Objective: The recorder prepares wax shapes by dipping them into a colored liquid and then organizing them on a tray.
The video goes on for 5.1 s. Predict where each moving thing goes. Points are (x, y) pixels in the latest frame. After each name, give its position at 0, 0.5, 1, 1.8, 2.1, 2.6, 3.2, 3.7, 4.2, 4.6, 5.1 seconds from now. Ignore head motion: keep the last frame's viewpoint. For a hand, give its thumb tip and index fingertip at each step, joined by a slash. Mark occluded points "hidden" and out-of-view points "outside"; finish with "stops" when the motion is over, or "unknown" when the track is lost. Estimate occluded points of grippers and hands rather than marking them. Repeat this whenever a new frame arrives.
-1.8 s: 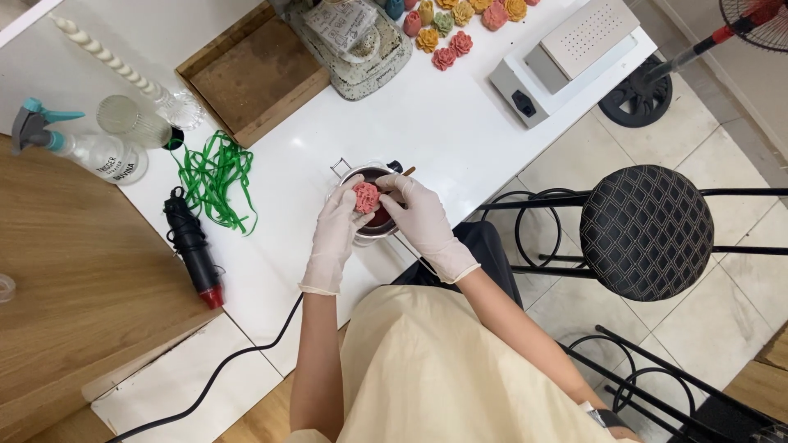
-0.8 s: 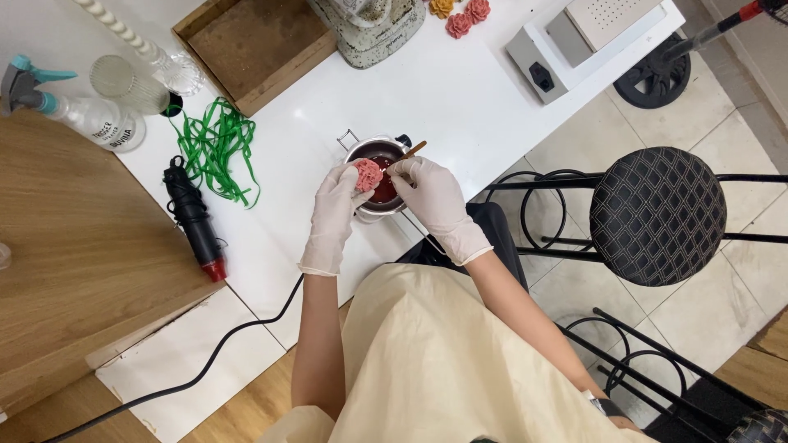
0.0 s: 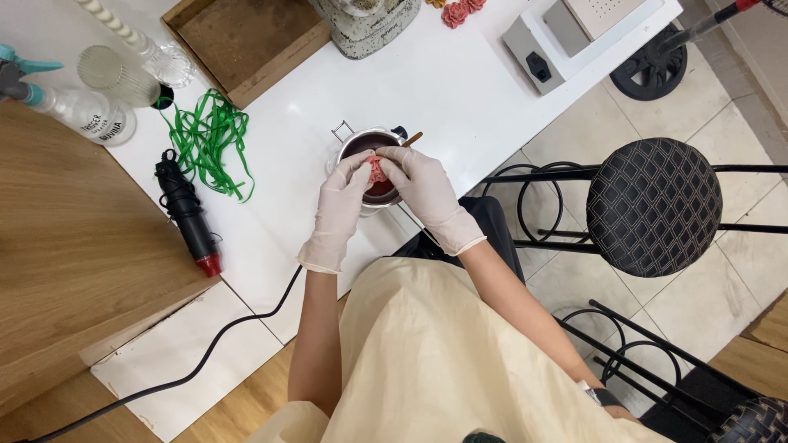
pink ruffled wax flower: (376, 170) (365, 160) (373, 161) (357, 170) (366, 169) (367, 160) (366, 161) (369, 155) (373, 158) (366, 155) (375, 152)
left hand: (367, 168)/(371, 155) (358, 157)/(365, 145) (361, 147)/(370, 154) (347, 157)/(362, 156) (356, 148)/(359, 151) (353, 143)/(365, 154) (354, 135)/(359, 144) (358, 144)/(373, 146) (362, 144)/(369, 149) (354, 134)/(369, 135) (365, 137)/(374, 135)
right hand: (385, 163)/(381, 152) (376, 160)/(378, 154) (373, 164)/(380, 168) (379, 173)/(383, 172) (379, 161)/(377, 156) (370, 165)/(377, 167) (388, 156)/(384, 153) (373, 162)/(377, 161) (379, 163)/(385, 167) (386, 158)/(379, 154) (375, 153)/(378, 159)

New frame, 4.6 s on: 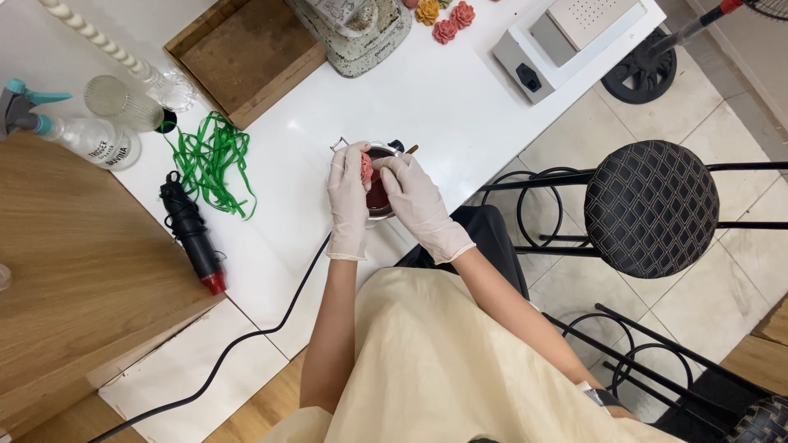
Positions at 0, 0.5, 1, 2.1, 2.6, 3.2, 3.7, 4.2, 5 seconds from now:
left hand: (353, 149)/(368, 149) (364, 151)/(373, 149) (357, 154)/(377, 155) (340, 143)/(358, 141) (347, 143)/(366, 141) (357, 160)/(368, 162) (365, 161)/(375, 163) (364, 161)/(370, 173) (356, 164)/(366, 165)
right hand: (385, 171)/(378, 168) (374, 167)/(377, 172) (385, 163)/(383, 172) (482, 234)/(480, 219) (481, 182)/(469, 154) (405, 167)/(403, 147) (382, 170)/(389, 178) (375, 174)/(380, 177) (380, 169)/(377, 169)

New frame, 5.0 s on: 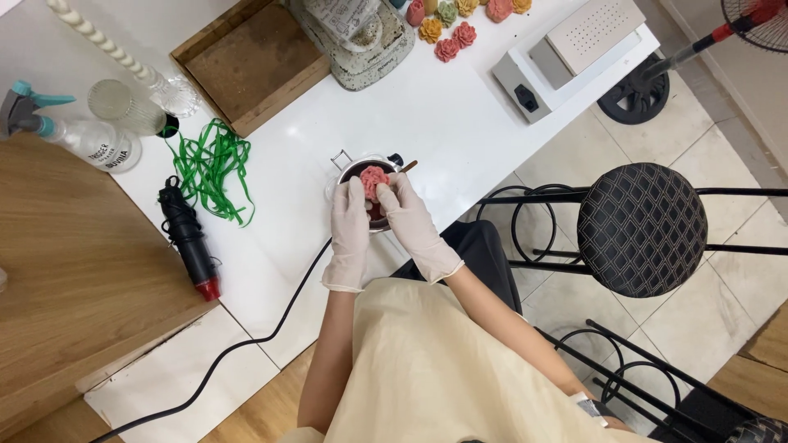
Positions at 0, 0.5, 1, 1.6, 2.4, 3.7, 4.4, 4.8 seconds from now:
pink ruffled wax flower: (373, 181) (370, 189) (367, 192) (369, 188) (372, 184) (368, 195) (375, 201) (372, 201)
left hand: (355, 181)/(365, 182) (353, 173)/(373, 180) (346, 174)/(367, 183) (353, 170)/(368, 174) (359, 167)/(378, 181) (362, 191)/(366, 174) (308, 170)/(348, 165) (307, 175)/(348, 175)
right hand: (379, 188)/(375, 187) (379, 187)/(377, 188) (379, 187)/(376, 197) (379, 185)/(378, 185) (380, 177)/(373, 190) (374, 215)/(375, 180) (373, 201)/(371, 189) (376, 199)/(368, 192)

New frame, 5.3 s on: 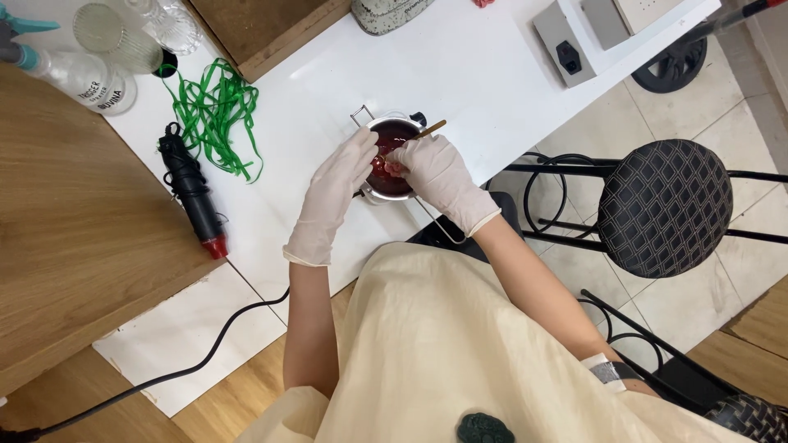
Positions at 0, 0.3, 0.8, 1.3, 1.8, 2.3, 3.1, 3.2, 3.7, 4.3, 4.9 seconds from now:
pink ruffled wax flower: (393, 167) (400, 164) (403, 159) (408, 153) (414, 147) stops
left hand: (350, 147)/(365, 130) (389, 157)/(393, 144) (396, 151)/(390, 162) (425, 141)/(417, 147) (401, 163)/(406, 184) (425, 161)/(419, 174) (492, 160)/(479, 168) (494, 159)/(482, 166) (529, 118)/(511, 122) (521, 127)/(510, 138) (496, 153)/(485, 162)
right hand: (400, 168)/(394, 159) (414, 155)/(402, 145) (406, 162)/(416, 165) (433, 167)/(443, 168) (450, 173)/(449, 170) (484, 123)/(502, 121) (676, 86)/(669, 73) (720, 83)/(706, 72) unknown

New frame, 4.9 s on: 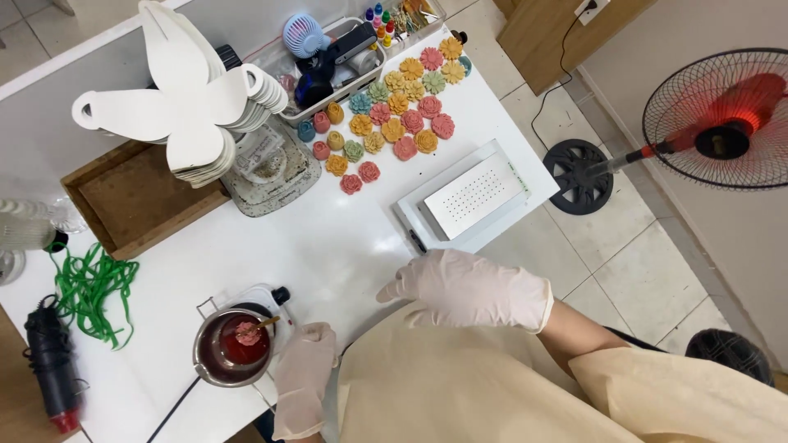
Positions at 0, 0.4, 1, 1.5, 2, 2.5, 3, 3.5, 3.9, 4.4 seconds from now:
left hand: (329, 329)/(329, 332) (376, 260)/(377, 271) (403, 233)/(393, 240) (370, 269)/(354, 271) (359, 282)/(343, 283) (366, 264)/(352, 266) (377, 235)/(366, 237) (376, 252)/(364, 255) (379, 240)/(367, 243) (388, 241)/(373, 245)
right hand: (417, 328)/(385, 296) (491, 225)/(468, 208) (492, 165)/(479, 155) (413, 178)/(400, 158) (373, 162)/(349, 148) (382, 161)/(361, 144) (431, 163)/(413, 151) (425, 174)/(413, 146) (458, 133)/(449, 115) (452, 143)/(449, 111)

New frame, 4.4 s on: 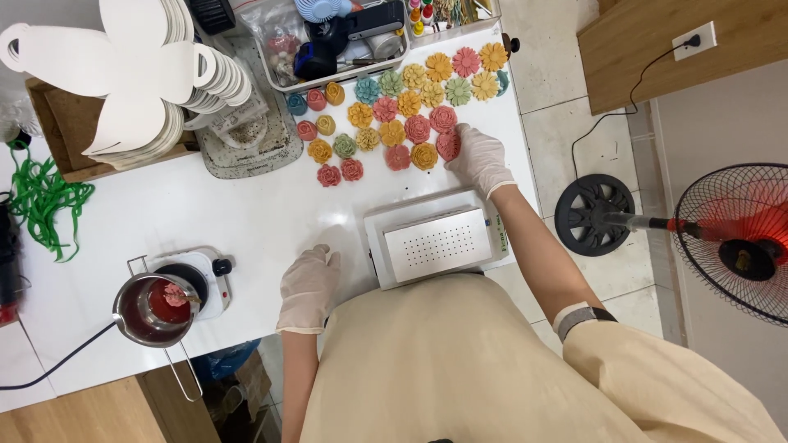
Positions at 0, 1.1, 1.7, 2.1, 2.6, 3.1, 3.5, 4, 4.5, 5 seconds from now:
wooden stirring stick: (191, 300) (191, 300) (191, 300) (191, 300) (191, 300) (191, 300) (158, 298) (154, 306) (156, 295) hidden
flat coral-pink wax flower: (448, 145) (381, 171) (379, 163) (380, 160) (371, 161) stops
left hand: (335, 255)/(323, 248) (332, 263)/(323, 258) (335, 253)/(324, 248) (337, 261)/(325, 256) (336, 264)/(327, 263) (173, 349)/(162, 339) (176, 361)/(202, 339) (190, 344)/(222, 333) (188, 346)/(218, 330) (181, 344)/(216, 328)
right hand: (448, 166)/(459, 128) (389, 180)/(398, 164) (386, 175)/(397, 156) (388, 172)/(397, 159) (354, 209)/(356, 203) (224, 308)/(214, 268) (154, 300)/(148, 290) (148, 300)/(160, 299) (152, 293)/(160, 291) (155, 289)/(166, 281)

